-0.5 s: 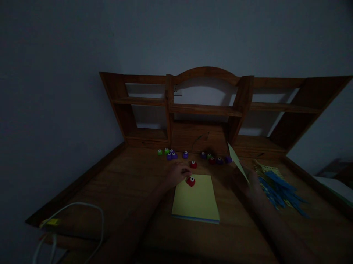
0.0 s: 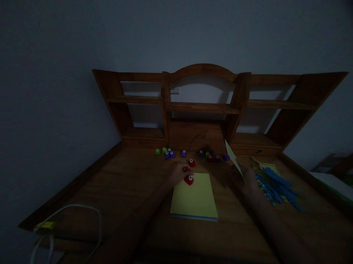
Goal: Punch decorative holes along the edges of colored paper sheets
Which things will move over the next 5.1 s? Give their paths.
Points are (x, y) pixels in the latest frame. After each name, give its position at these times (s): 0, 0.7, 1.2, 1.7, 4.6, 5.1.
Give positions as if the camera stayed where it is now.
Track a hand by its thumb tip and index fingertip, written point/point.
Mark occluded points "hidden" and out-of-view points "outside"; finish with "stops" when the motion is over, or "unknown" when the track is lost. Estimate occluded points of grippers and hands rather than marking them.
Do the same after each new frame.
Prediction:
light green paper sheet: hidden (226, 171) (215, 186) (212, 191) stops
red craft punch: (189, 180) (189, 180) (189, 180) (189, 180) (178, 158) (178, 165)
left hand: (193, 174)/(192, 172) (192, 172)/(191, 171) (189, 162)/(189, 160) (188, 163)/(193, 159) (184, 161)/(182, 159) (182, 168)/(182, 165)

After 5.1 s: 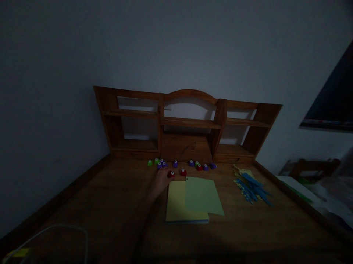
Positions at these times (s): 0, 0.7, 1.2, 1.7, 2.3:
left hand: (175, 178)/(175, 174) (180, 170)/(181, 167) (187, 175)/(188, 171) (191, 186)/(190, 175) (191, 180)/(193, 170)

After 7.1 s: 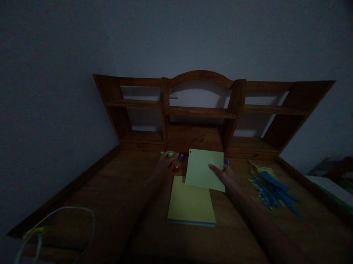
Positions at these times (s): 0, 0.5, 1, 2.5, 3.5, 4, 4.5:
light green paper sheet: (205, 169) (204, 171) (203, 172) (201, 179) (200, 179) (202, 179) (207, 172)
green craft punch: (170, 155) (174, 157) (180, 159) (182, 162) (182, 163) (183, 163) (167, 153)
left hand: (178, 155)/(177, 156) (175, 150)/(179, 155) (180, 156)/(181, 156) (186, 166)/(186, 164) (188, 166)/(186, 164) (188, 167)/(187, 165) (173, 151)/(173, 154)
right hand: (212, 166)/(211, 165) (210, 166)/(209, 165) (209, 167)/(208, 167) (206, 172)/(206, 173) (205, 172)/(205, 171) (206, 171)/(205, 168) (212, 165)/(214, 162)

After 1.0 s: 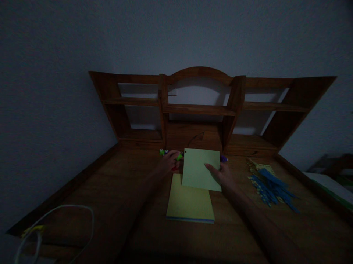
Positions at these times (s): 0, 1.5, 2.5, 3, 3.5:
light green paper sheet: (202, 169) (200, 176) (199, 177) (200, 176) (206, 170)
green craft punch: (179, 157) (181, 160) (181, 161) (182, 161) (166, 151)
left hand: (179, 153)/(180, 154) (185, 164)/(185, 162) (187, 164)/(185, 161) (187, 165)/(186, 162) (172, 149)/(172, 152)
right hand: (208, 164)/(207, 165) (205, 169)/(205, 171) (204, 170)/(204, 169) (204, 168)/(204, 166) (211, 163)/(213, 160)

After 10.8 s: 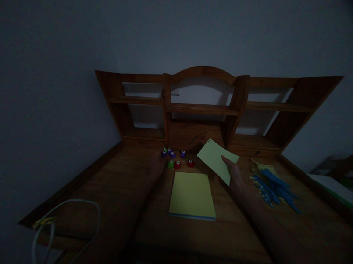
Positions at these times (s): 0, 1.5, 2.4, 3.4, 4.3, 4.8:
light green paper sheet: (218, 160) (212, 164) (208, 168) (204, 171) stops
purple craft punch: (164, 153) (174, 152) (180, 153) (183, 159) stops
left hand: (167, 156)/(167, 152) (173, 149)/(175, 148) (184, 157)/(183, 152) (184, 160)/(186, 158) stops
right hand: (222, 157)/(220, 156) (219, 160)/(217, 158) (216, 161)/(215, 159) (212, 164)/(211, 160) (210, 164)/(208, 162) (210, 164)/(208, 162)

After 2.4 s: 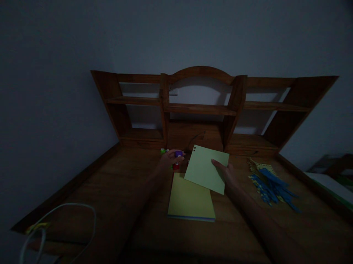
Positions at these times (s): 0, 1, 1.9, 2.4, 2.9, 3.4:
left hand: (183, 158)/(181, 153) (183, 161)/(185, 158) stops
right hand: (215, 162)/(214, 159) (211, 164)/(210, 161) (209, 164)/(207, 162) stops

